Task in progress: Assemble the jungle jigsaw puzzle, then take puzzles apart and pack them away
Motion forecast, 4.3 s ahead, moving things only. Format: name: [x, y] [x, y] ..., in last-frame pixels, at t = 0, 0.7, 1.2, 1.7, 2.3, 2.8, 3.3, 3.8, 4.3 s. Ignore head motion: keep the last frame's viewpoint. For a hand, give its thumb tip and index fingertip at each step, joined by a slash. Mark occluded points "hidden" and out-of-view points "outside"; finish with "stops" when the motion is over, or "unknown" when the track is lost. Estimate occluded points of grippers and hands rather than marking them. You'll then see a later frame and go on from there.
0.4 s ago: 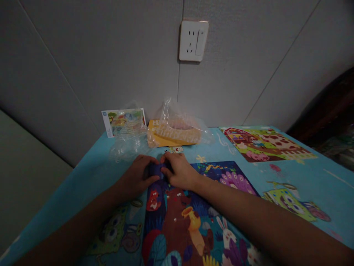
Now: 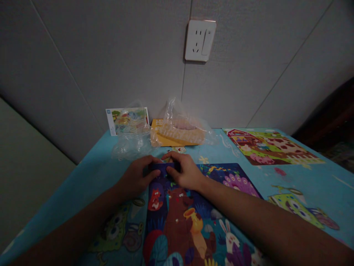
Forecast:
bunch of jungle puzzle pieces: hidden hidden hidden hidden hidden [155, 171] [154, 172] [144, 160] [151, 175]
left hand: [160, 171]/[162, 165] [157, 168]/[156, 169] [158, 169]/[156, 170] [162, 179]/[159, 174] [159, 175]/[157, 173] [158, 173]/[154, 174] [155, 173]/[155, 174] [146, 157]/[145, 165] [160, 177]/[152, 182]
right hand: [169, 170]/[161, 161] [171, 169]/[163, 162] [172, 174]/[163, 164] [172, 178]/[162, 167] [167, 176]/[160, 168] [163, 185]/[155, 163] [163, 185]/[154, 167] [164, 184]/[155, 161] [165, 185]/[157, 170]

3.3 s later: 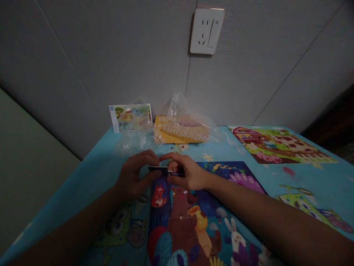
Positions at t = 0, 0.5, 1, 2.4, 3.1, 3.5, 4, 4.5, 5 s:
bunch of jungle puzzle pieces: [158, 168] [148, 157] [155, 172] [158, 177] [164, 167] [163, 164] [162, 162] [165, 160] [165, 160]
left hand: [160, 170]/[159, 170] [150, 154]/[148, 162] [164, 174]/[156, 179] [164, 181]/[148, 184] [160, 162]/[157, 162] [153, 156]/[152, 154] [158, 153]/[153, 153] [163, 158]/[160, 155] [161, 154]/[158, 153]
right hand: [167, 183]/[158, 164] [168, 181]/[159, 158] [169, 182]/[161, 167] [172, 190]/[185, 180] [167, 169]/[173, 166] [167, 167]/[170, 162] [171, 164]/[170, 159] [174, 156]/[174, 155] [167, 160]/[172, 157]

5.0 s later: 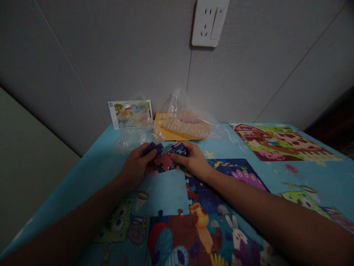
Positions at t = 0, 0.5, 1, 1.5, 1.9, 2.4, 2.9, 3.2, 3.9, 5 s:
dark blue jungle jigsaw puzzle: [209, 216] [209, 216] [209, 216] [209, 216] [209, 216] [218, 220] [220, 216] [222, 214] [228, 219] [222, 218]
bunch of jungle puzzle pieces: [165, 157] [164, 158] [163, 160] [165, 156] [164, 155] [156, 156] [169, 155] [169, 153] [186, 166] [182, 161]
left hand: [161, 151]/[158, 149] [159, 150]/[157, 149] [155, 148]/[153, 145] [167, 160]/[164, 155] [167, 159]/[164, 153] [163, 151]/[163, 150] [181, 149]/[171, 146] [179, 150]/[169, 143] [196, 174]/[191, 155] [195, 168]/[187, 152]
right hand: [167, 157]/[173, 154] [168, 160]/[173, 156] [169, 166]/[172, 156] [171, 154]/[175, 151] [168, 160]/[168, 143] [184, 160]/[183, 158] [190, 165]/[194, 159] [194, 163]/[197, 159] [196, 164]/[197, 155] [205, 179]/[204, 175]

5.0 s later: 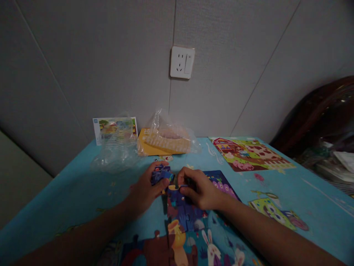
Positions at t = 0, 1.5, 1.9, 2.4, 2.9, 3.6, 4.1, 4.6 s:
bunch of jungle puzzle pieces: [161, 176] [161, 181] [163, 184] [161, 177] [164, 181] [158, 177] [161, 178] [161, 180]
left hand: [172, 182]/[167, 166] [174, 193]/[170, 173] [174, 193]/[171, 174] [163, 177]/[162, 164] [174, 189]/[170, 170] [165, 182]/[164, 163] [166, 185]/[166, 165] [169, 185]/[167, 166]
right hand: [182, 193]/[181, 188] [184, 199]/[195, 198] [189, 204]/[198, 199] [192, 206]/[201, 198] [188, 168]/[185, 179] [172, 232]/[175, 203] [178, 238]/[170, 205] [179, 223]/[175, 205]

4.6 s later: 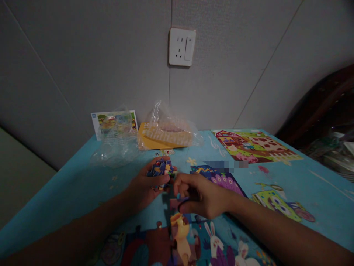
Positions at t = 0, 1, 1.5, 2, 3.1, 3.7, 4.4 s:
bunch of jungle puzzle pieces: [162, 174] [163, 174] [162, 173] [156, 166] [152, 162] [166, 175] [168, 176]
left hand: [170, 179]/[168, 159] [173, 182]/[172, 163] [170, 177]/[168, 162] [158, 173]/[164, 149] [156, 165]/[158, 150] [173, 176]/[171, 167] [174, 176]/[173, 166]
right hand: [181, 216]/[177, 199] [181, 215]/[175, 192] [174, 208]/[172, 186] [164, 261]/[148, 250] [178, 183]/[178, 184] [186, 158]/[194, 164] [184, 160]/[189, 161]

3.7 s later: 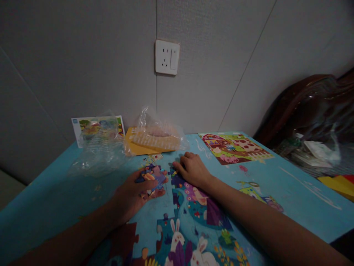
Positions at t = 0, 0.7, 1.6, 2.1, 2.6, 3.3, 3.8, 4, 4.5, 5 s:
dark blue jungle jigsaw puzzle: [185, 229] [185, 229] [185, 226] [186, 228] [185, 227] [187, 237] [187, 238] [187, 238] [187, 229] [186, 227]
bunch of jungle puzzle pieces: [153, 180] [155, 181] [159, 184] [163, 191] [157, 180] [156, 184] [157, 186] [158, 185] [156, 181] [160, 187]
left hand: [160, 181]/[158, 172] [160, 181]/[160, 171] [163, 192]/[164, 175] [164, 203]/[167, 176] [159, 181]/[158, 170] [161, 189]/[162, 178] [163, 190]/[162, 178] [164, 192]/[162, 180] [163, 187]/[161, 176] [165, 194]/[164, 182]
right hand: [174, 162]/[182, 168] [172, 164]/[176, 165] [175, 161]/[179, 170] [178, 157]/[178, 167] [176, 164]/[177, 170] [168, 179]/[176, 179] [182, 209]/[186, 187] [182, 207]/[185, 185] [179, 182]/[180, 178] [181, 168]/[184, 173]

